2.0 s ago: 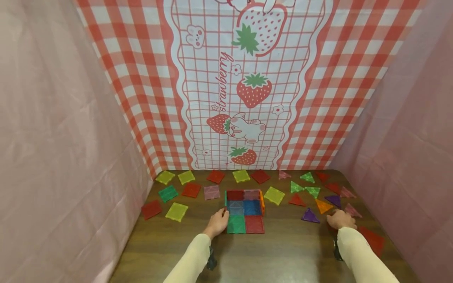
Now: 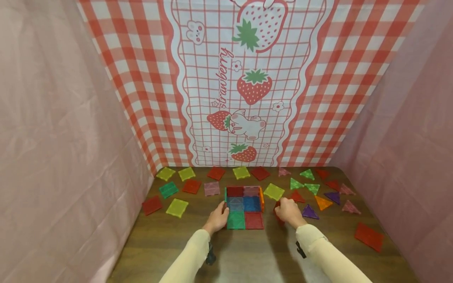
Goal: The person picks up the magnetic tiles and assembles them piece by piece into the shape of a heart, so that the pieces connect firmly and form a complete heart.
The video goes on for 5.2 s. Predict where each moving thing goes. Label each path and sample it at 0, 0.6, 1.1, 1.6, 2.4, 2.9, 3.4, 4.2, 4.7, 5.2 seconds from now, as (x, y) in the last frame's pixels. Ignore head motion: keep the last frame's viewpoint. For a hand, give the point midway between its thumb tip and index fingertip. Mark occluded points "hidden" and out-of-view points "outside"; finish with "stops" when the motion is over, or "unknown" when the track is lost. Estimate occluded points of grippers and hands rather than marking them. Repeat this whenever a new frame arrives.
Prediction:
red square magnetic tile: (278, 211) (265, 216) stops
red square magnetic tile: (369, 237) (369, 237) (369, 237) (369, 237) (370, 234) (367, 232) (339, 212) (256, 198) (254, 217) (253, 219)
right hand: (284, 209) (266, 208) (267, 206) (268, 202) (370, 226) (372, 230) (336, 202) (256, 195) (252, 213) (260, 218)

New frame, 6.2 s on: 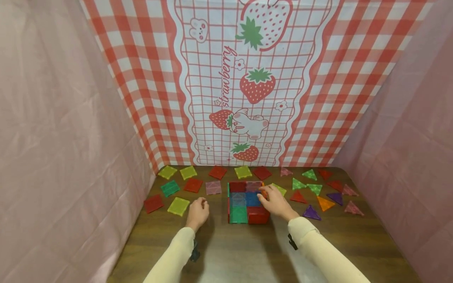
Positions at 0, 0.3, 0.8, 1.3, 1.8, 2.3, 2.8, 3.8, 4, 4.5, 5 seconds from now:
yellow square magnetic tile: (178, 207) (180, 206) (181, 207) (210, 192) (237, 204) (240, 216) stops
red square magnetic tile: (154, 204) (154, 204) (154, 204) (154, 204) (154, 204) (154, 204) (154, 204) (154, 204) (154, 204) (154, 201) (176, 205)
left hand: (211, 200) (186, 208) (184, 208) (212, 191) (240, 203) (241, 213) (240, 214) (240, 212) (221, 204) (165, 209) (182, 212)

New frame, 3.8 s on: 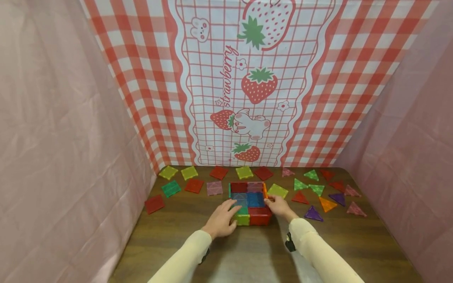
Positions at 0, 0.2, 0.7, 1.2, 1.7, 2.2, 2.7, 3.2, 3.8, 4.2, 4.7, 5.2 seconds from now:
red square magnetic tile: (154, 204) (154, 204) (155, 202) (177, 206) (180, 209) (189, 211) (208, 196) (234, 185) (240, 189) stops
left hand: (242, 213) (223, 205) (166, 209) (183, 213) (185, 212) (193, 215) (213, 200) (239, 188) (243, 193) (245, 192) (236, 189) (234, 196)
right hand: (270, 197) (270, 197) (270, 198) (270, 198) (269, 198) (270, 198) (270, 199) (270, 198) (270, 199) (270, 199) (280, 191) (283, 204)

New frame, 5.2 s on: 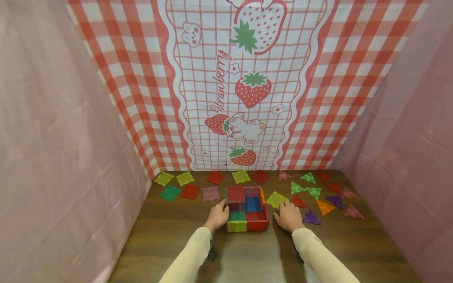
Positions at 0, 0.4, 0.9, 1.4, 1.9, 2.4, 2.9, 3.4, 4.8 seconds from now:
yellow square magnetic tile: (277, 200) (276, 201) (274, 206) (279, 191) (256, 193) stops
pink square magnetic tile: (211, 193) (211, 193) (211, 193) (211, 193) (211, 193) (211, 193) (211, 193) (211, 193) (210, 207)
left hand: (231, 201) (230, 204) (231, 205) (230, 204) (230, 204) (230, 204) (230, 204) (230, 204) (216, 216)
right hand: (281, 208) (279, 206) (278, 209) (284, 192) (262, 193) (257, 194) (261, 193) (266, 202) (266, 204)

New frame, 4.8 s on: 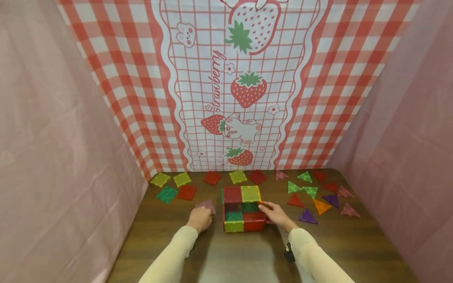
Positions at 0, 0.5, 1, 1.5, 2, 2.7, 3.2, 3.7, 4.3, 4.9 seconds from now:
pink square magnetic tile: (207, 208) (206, 211) (211, 202) (232, 209) stops
red square magnetic tile: (187, 193) (187, 193) (187, 193) (187, 193) (187, 193) (187, 193) (187, 191) (187, 192) (195, 203) (199, 208)
left hand: (213, 216) (210, 214) (217, 203) (238, 209) (241, 212) (237, 210) (204, 189) (200, 201) (207, 215) (206, 212)

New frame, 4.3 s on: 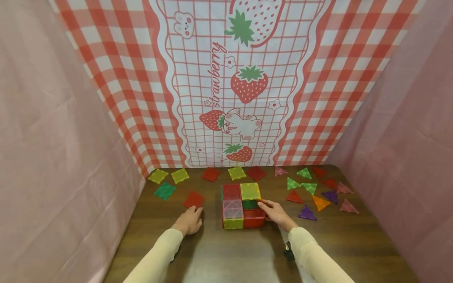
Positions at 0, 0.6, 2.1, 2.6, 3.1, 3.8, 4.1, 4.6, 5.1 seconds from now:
magnetic tile box: (243, 206) (243, 206) (243, 206) (243, 206) (241, 206) (184, 219) (158, 226) stops
red square magnetic tile: (254, 222) (254, 222) (254, 222) (254, 222) (253, 223) (194, 236) (164, 247) stops
yellow square magnetic tile: (233, 224) (233, 224) (233, 224) (233, 224) (234, 225) (173, 239) (146, 251) stops
red square magnetic tile: (231, 192) (231, 192) (231, 192) (231, 192) (231, 192) (174, 205) (147, 213) (143, 213) (143, 213)
yellow square magnetic tile: (250, 191) (250, 191) (250, 191) (250, 191) (250, 191) (193, 202) (168, 210) (164, 210) (164, 211)
pink square magnetic tile: (232, 209) (232, 209) hidden hidden (232, 209) (172, 223) (146, 232) stops
red square magnetic tile: (194, 200) (198, 205) (256, 207) (256, 209) (252, 209) (192, 222) (163, 231) stops
left hand: (206, 212) (205, 209) (258, 208) (257, 207) (230, 201) (169, 214) (145, 218) (141, 220) (139, 219)
right hand: (263, 201) (263, 202) (267, 199) (267, 200) (263, 200) (207, 213) (180, 223) (239, 201) (288, 204)

